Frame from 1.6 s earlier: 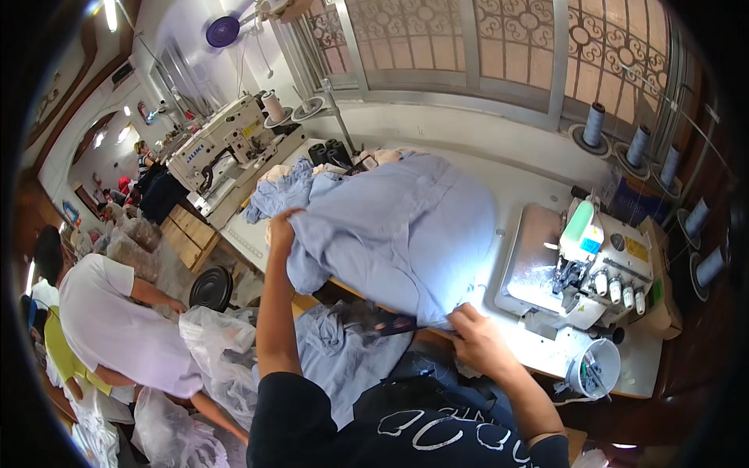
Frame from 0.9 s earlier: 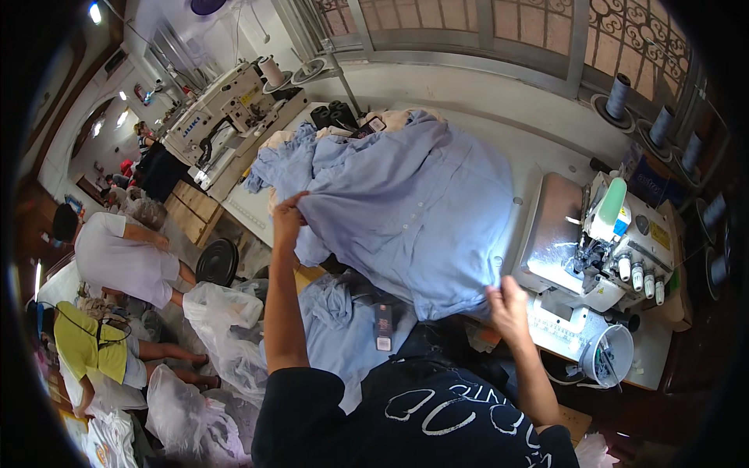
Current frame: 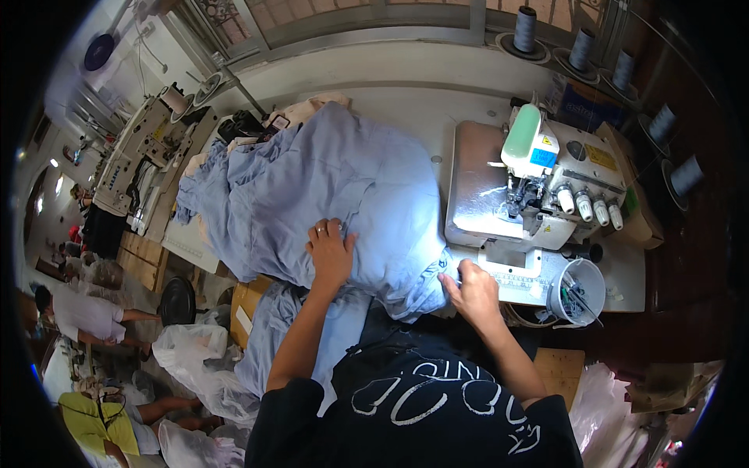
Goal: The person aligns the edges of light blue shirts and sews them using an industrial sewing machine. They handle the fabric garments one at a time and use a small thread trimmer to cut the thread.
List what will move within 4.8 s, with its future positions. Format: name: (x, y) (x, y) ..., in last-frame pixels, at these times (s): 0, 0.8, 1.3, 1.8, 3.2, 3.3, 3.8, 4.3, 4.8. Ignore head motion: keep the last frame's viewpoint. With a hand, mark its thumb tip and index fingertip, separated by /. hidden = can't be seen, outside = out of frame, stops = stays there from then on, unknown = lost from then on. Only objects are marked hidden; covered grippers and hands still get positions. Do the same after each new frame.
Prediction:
light blue shirt: (357, 211) (384, 233) (374, 233) (400, 226) (344, 222) (362, 218) (370, 183) (339, 208) (347, 223)
left hand: (352, 236)/(341, 225) (351, 236)/(344, 217) (280, 258)/(287, 245) (360, 142)/(354, 144) (307, 115)/(297, 107) (349, 108)/(333, 97) (263, 115)/(261, 105) (214, 140)/(222, 118) (231, 211)/(237, 194)
right hand: (447, 275)/(461, 277) (506, 326)/(513, 332) (615, 270)/(607, 273) (530, 260)/(534, 269) (342, 200)/(367, 144) (347, 143)/(363, 100) (423, 103)/(418, 85) (359, 235)/(359, 226) (330, 234)/(329, 224)

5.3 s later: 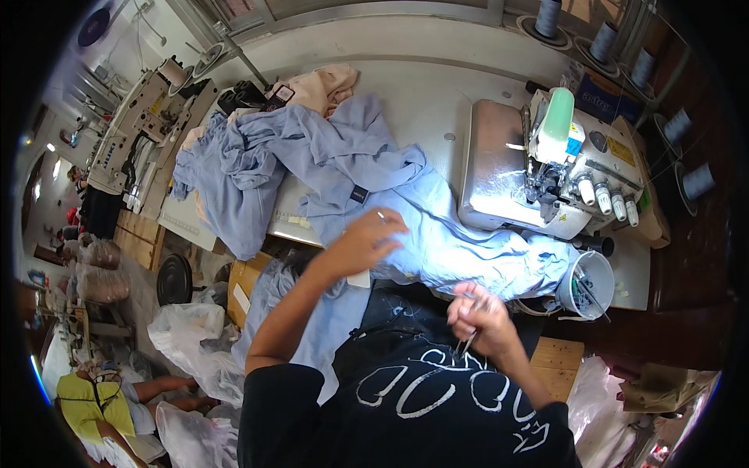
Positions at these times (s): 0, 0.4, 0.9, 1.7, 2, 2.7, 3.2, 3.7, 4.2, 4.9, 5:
light blue shirt: (410, 211) (404, 212) (403, 211) (395, 207) (389, 205) (395, 200) (402, 203) (409, 212) (387, 227) (402, 203) (404, 196)
metal thread snips with red handle: (470, 335) (429, 246) (432, 241) (431, 238) (436, 237) (434, 250) (467, 248) (470, 252) (426, 172) hidden hidden
left hand: (397, 248)/(402, 235) (412, 274)/(411, 263) (408, 271)/(406, 261) (399, 266)/(396, 264) (296, 231)/(294, 230) (298, 202)/(293, 193) (395, 165)/(392, 152) (407, 152)/(402, 149) (362, 178)/(359, 162) (370, 182)/(366, 153) (356, 186)/(356, 158)
right hand: (468, 306)/(457, 292) (432, 250)/(436, 245) (438, 247)/(442, 240) (439, 242)/(443, 234) (443, 242)/(447, 233) (440, 253)/(444, 242) (470, 254)/(477, 241) (471, 256)/(472, 243) (394, 180)/(391, 165) (419, 140)/(418, 124) (423, 124)/(421, 111)

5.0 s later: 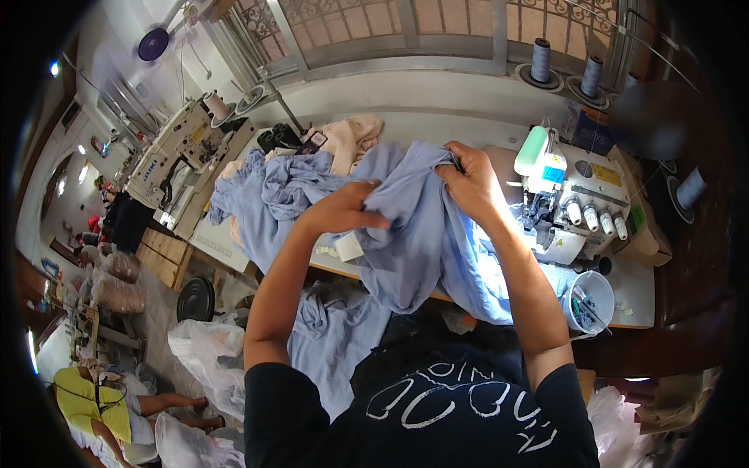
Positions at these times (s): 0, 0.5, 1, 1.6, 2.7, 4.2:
light blue shirt: (421, 228) (406, 210) (406, 202) (399, 194) (387, 227) (391, 231)
metal thread snips with red handle: hidden hidden hidden (471, 142) (444, 271) (480, 278)
left hand: (382, 218)/(383, 196) (335, 177)/(337, 172) (357, 218)/(360, 196) (330, 161)/(329, 145) (412, 253)/(420, 243) (423, 229)/(421, 223)
right hand: (436, 168)/(435, 157) (433, 160)/(439, 153) (452, 163)/(443, 149) (448, 141)/(442, 135) (441, 273)/(452, 264) (472, 280)/(474, 275)

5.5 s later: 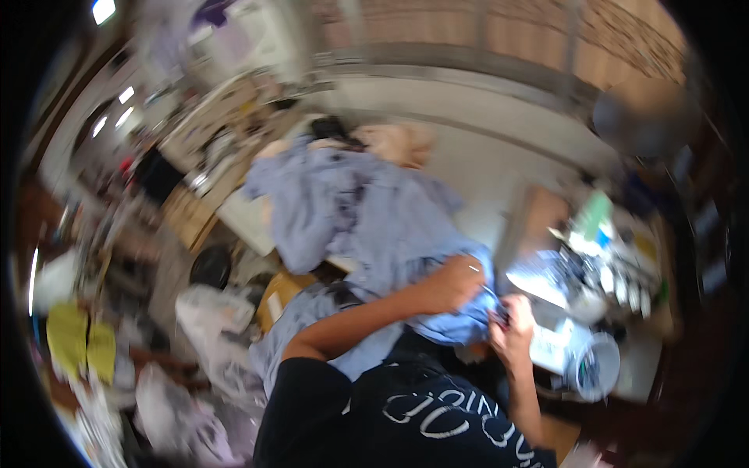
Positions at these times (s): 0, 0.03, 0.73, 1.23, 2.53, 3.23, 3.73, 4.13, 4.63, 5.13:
light blue shirt: (410, 240) (417, 234) (390, 248) (394, 246) (461, 255) (459, 255) (453, 243) (448, 241) (463, 253) (456, 248)
metal thread snips with red handle: (500, 316) (502, 314) (495, 286) (488, 286) (542, 304) (537, 299) (533, 295) (529, 311) hidden hidden
left hand: (473, 292)/(479, 284) (481, 297)/(488, 287) (470, 291)/(474, 290) (468, 284)/(473, 283) (541, 278)/(543, 272) (530, 272)/(539, 271) (528, 294)/(543, 278) (508, 292)/(507, 282) (499, 285)/(495, 287) (501, 289)/(497, 291)
right hand: (494, 313)/(502, 302) (498, 309)/(508, 296) (492, 282)/(502, 286) (480, 293)/(491, 292) (531, 297)/(541, 295) (523, 317)/(521, 318) (523, 301)/(526, 295) (520, 301)/(524, 303) (585, 356)/(586, 341) (578, 370)/(580, 366)

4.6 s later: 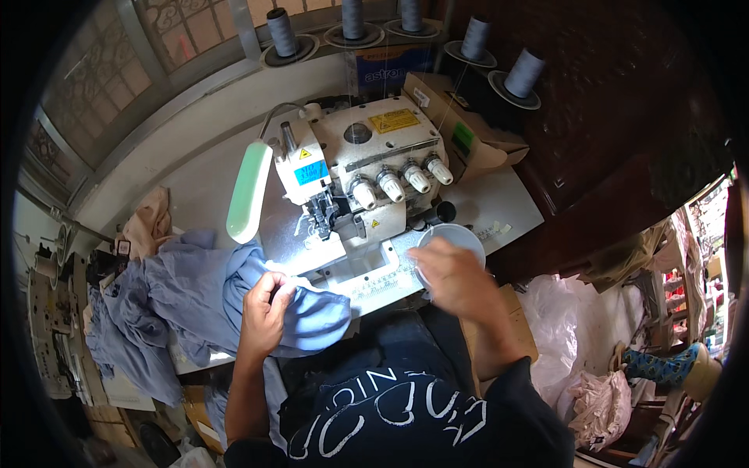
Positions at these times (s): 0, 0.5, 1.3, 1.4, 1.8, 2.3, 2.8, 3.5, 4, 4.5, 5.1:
light blue shirt: (234, 292) (226, 294) (220, 295) (217, 294) (221, 295) stops
small green-handled seam ripper: hidden (432, 267) (413, 266) (409, 266) (319, 289) (325, 288) (324, 286) (322, 281) (363, 259) (337, 263) hidden
left hand: (287, 287)/(287, 290) (291, 288)/(291, 292) (298, 280)/(302, 284) (297, 278)/(302, 283) (299, 275)/(306, 276) (299, 275)/(306, 275) (299, 276)/(306, 276) (306, 277)/(311, 275) (297, 272)/(300, 269) (306, 276)/(307, 271) (307, 272)/(310, 271)
right hand: (425, 268)/(413, 256) (440, 274)/(439, 269) (457, 253)/(448, 241) (416, 275)/(405, 265) (321, 298)/(312, 288) (328, 298)/(322, 286) (327, 296)/(319, 283) (326, 289)/(318, 280) (344, 262)/(347, 260) (322, 267)/(318, 265) (344, 292)/(335, 292)

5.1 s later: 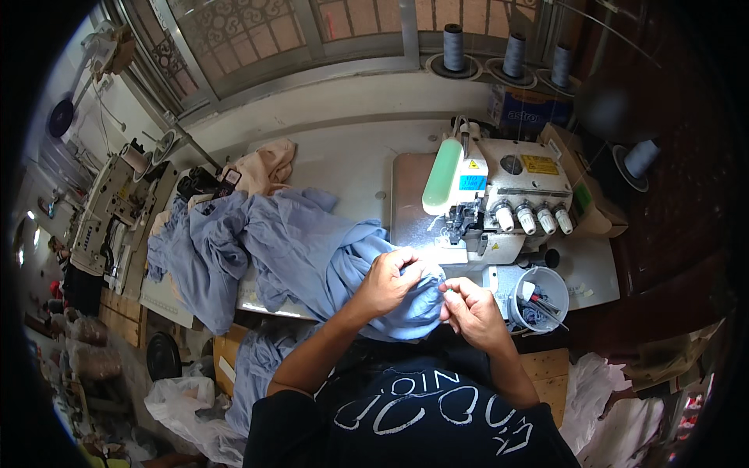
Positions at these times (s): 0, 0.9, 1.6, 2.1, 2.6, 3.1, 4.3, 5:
right hand: (448, 295)/(439, 293) (446, 290)/(433, 290) (443, 281)/(433, 286) (461, 277)/(457, 284) (445, 286)/(432, 297) (437, 283)/(433, 292) (443, 265)/(437, 262) (446, 288)/(433, 287)

